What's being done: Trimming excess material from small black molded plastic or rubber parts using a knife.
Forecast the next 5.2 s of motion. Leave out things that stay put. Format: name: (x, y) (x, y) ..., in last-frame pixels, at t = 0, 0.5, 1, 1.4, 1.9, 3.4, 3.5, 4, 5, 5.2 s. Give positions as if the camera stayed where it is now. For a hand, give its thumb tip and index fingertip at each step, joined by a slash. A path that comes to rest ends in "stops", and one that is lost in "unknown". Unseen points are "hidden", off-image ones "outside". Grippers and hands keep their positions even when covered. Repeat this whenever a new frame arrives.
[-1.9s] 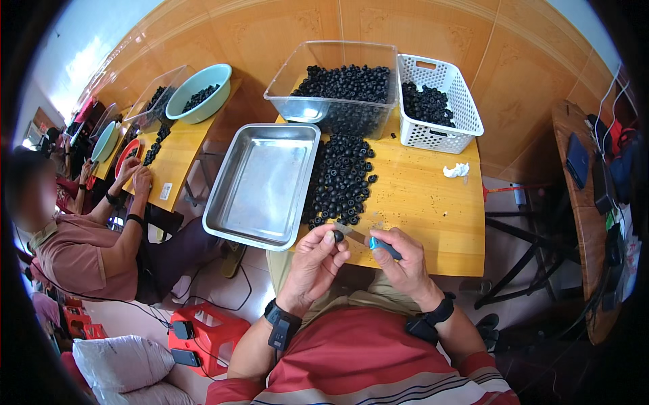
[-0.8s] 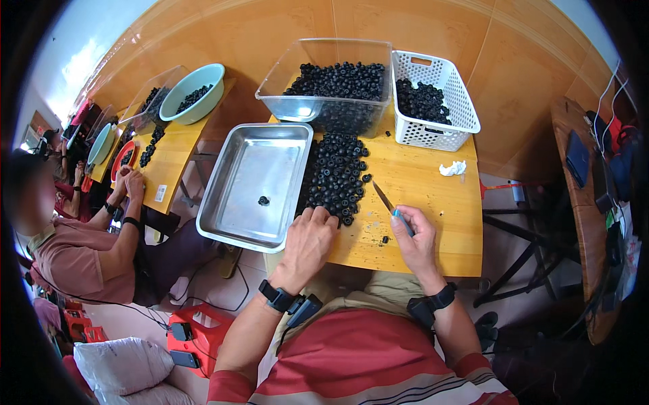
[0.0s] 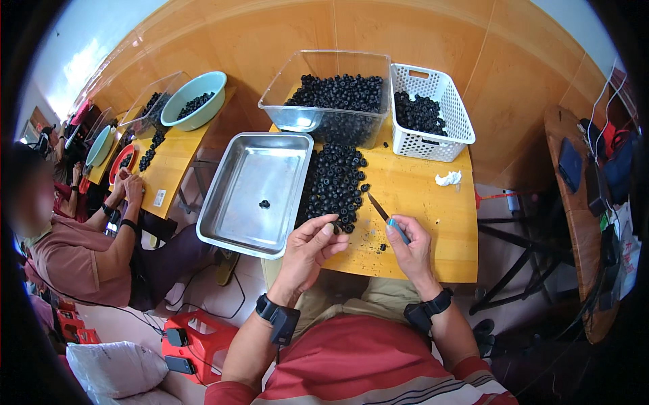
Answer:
small knife with blue handle: (388, 220) (389, 219) (386, 226) (369, 248) (371, 246) (362, 260) (360, 260) (372, 239) (355, 253) (354, 253)
small black molded ring: (336, 228) (337, 233) (341, 234) (342, 241) (344, 246) (326, 247) (326, 247) (328, 254) (338, 267) (336, 268)
left hand: (331, 230)/(337, 219) (330, 236)/(333, 222) (333, 239)/(337, 226) (333, 240)/(339, 230) (332, 247)/(336, 239) (315, 248)/(321, 240) (315, 248)/(321, 240) (316, 254)/(321, 248) (326, 268)/(332, 261) (324, 268)/(329, 260)
right hand: (389, 229)/(392, 219) (389, 228)/(392, 219) (388, 234)/(390, 224) (370, 258)/(373, 243) (371, 256)/(375, 240) (363, 270)/(365, 252) (363, 270)/(364, 251) (366, 254)/(372, 238) (339, 271)/(336, 264) (339, 269)/(333, 263)

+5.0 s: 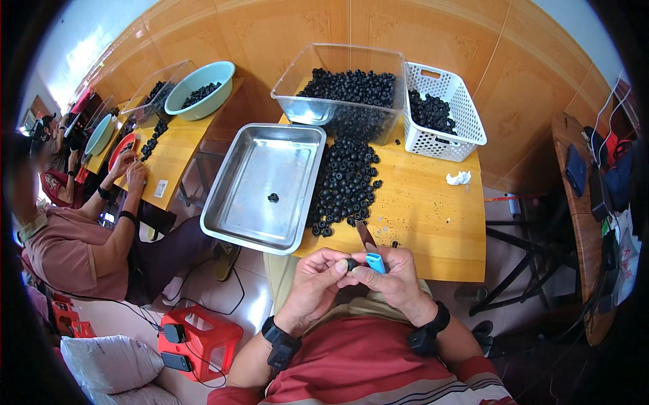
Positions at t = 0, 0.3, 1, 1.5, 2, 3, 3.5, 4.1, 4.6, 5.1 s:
small knife with blue handle: (371, 250) (370, 250) (353, 262) (353, 269) (350, 267) (407, 239) (414, 241) (415, 239) (413, 234) (394, 243)
small black molded ring: (351, 264) (349, 264) (335, 257) (328, 257) (321, 262) (273, 203) stops
left hand: (341, 265)/(347, 258) (339, 264)/(344, 256) (322, 259)/(328, 254) (315, 264)/(319, 255) (310, 267)/(316, 259) (343, 240)/(343, 229) (355, 232)/(356, 226) (365, 245)/(369, 236) (358, 236)/(362, 228) (358, 237)/(362, 227)
right hand: (355, 268)/(350, 261) (355, 265)/(347, 260) (354, 271)/(353, 251) (355, 271)/(353, 257) (349, 275)/(349, 259) (405, 249)/(406, 237) (412, 250)/(413, 240) (414, 246)/(412, 238) (410, 242)/(408, 233) (396, 249)/(394, 233)

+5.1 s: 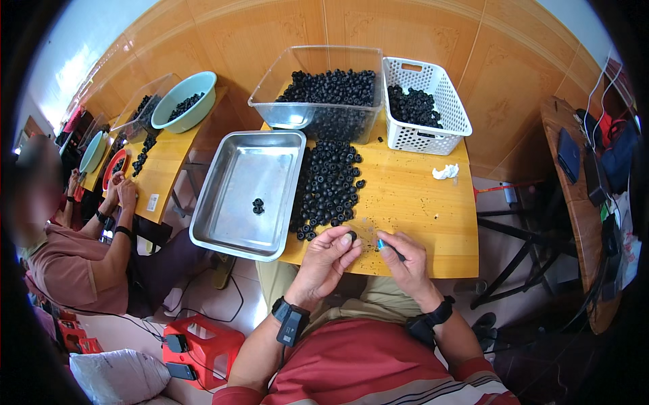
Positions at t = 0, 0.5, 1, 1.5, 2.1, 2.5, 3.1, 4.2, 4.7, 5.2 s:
small knife with blue handle: (379, 243) (367, 246) (366, 248) (374, 237) (379, 231) (377, 231) (376, 231) (376, 232) (367, 243) (363, 248)
small black molded ring: (351, 236) (353, 237) (352, 238) (350, 246) (309, 246) (262, 216) stops
left hand: (343, 239)/(346, 229) (344, 242)/(349, 232) (343, 243)/(348, 235) (342, 248)/(347, 241) (304, 251)/(305, 240) (288, 237)/(286, 228) (319, 253)/(319, 241) (341, 238)/(344, 227) (339, 237)/(347, 232) (339, 239)/(346, 234)
right hand: (381, 249)/(379, 234) (371, 254)/(371, 237) (370, 256)/(371, 238) (377, 245)/(379, 230) (382, 237)/(381, 225) (379, 238)/(380, 226) (380, 238)/(379, 227) (379, 239)/(380, 229) (371, 250)/(371, 237) (368, 256)/(369, 241)

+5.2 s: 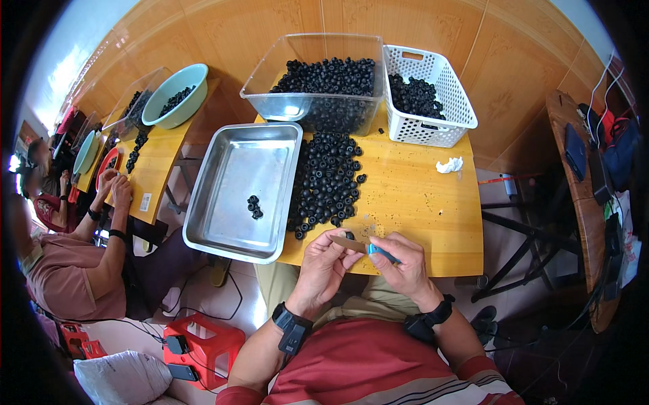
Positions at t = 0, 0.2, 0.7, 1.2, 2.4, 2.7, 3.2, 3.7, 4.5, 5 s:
small knife with blue handle: (366, 248) (367, 247) (367, 247) (384, 229) (428, 207) (428, 208) (424, 207) (415, 209) (374, 239) (366, 247)
small black molded ring: (349, 237) (349, 237) (348, 239) (341, 249) (237, 230) stops
left hand: (340, 238)/(347, 233) (341, 238)/(349, 233) (342, 241)/(349, 234) (336, 247)/(342, 243) (299, 248)/(304, 234) (303, 249)/(303, 241) (327, 260)/(340, 239) (349, 248)/(351, 234) (337, 235)/(344, 226) (336, 239)/(341, 230)
right hand: (371, 256)/(372, 240) (372, 256)/(373, 239) (371, 255)/(373, 239) (387, 236)/(388, 224) (427, 215)/(426, 204) (427, 215)/(425, 205) (424, 216)/(423, 205) (415, 220)/(414, 209) (379, 247)/(380, 232) (370, 256)/(372, 239)

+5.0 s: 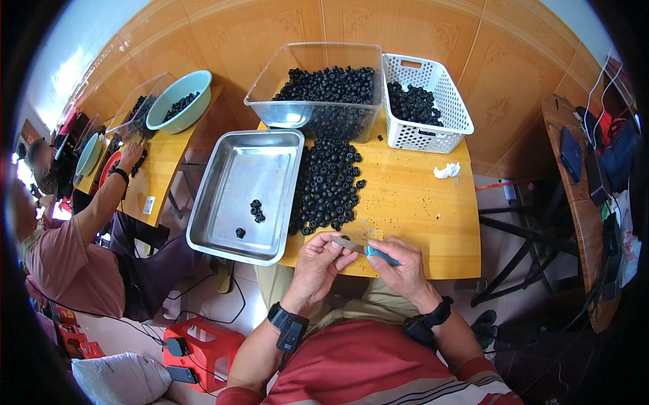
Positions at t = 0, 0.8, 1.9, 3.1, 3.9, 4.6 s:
small knife with blue handle: (365, 250) (377, 237) (378, 236) (378, 236) (368, 249) (369, 251)
small black molded ring: (344, 240) (334, 255) (267, 220) stops
left hand: (336, 242)/(341, 234) (325, 252)/(330, 249) (311, 248)/(316, 231) (336, 242)/(338, 232) (338, 245)/(342, 236) (338, 247)/(342, 238)
right hand: (369, 259)/(371, 242) (379, 246)/(379, 232) (381, 243)/(382, 232) (381, 244)/(381, 233) (371, 259)/(374, 242) (371, 261)/(376, 244)

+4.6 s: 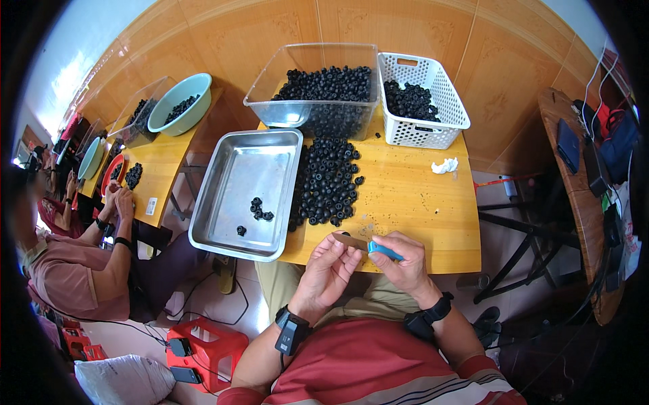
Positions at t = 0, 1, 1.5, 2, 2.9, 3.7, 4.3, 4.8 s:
small knife with blue handle: (368, 246) (376, 233) (377, 231) (377, 231) (378, 231) (378, 232) (384, 229) (377, 233)
small black molded ring: (344, 236) (345, 245) (285, 231) (251, 233) stops
left hand: (337, 243)/(341, 234) (337, 249)/(340, 239) (287, 238)/(283, 230) (308, 236)/(312, 221) (329, 240)/(334, 228) (344, 255)/(353, 241) (350, 247)/(352, 237) (344, 237)/(347, 225)
right hand: (370, 255)/(374, 239) (377, 242)/(380, 227) (379, 240)/(381, 228) (380, 239)/(381, 229) (380, 240)/(381, 228) (380, 240)/(381, 229) (386, 236)/(385, 227) (379, 242)/(380, 230)

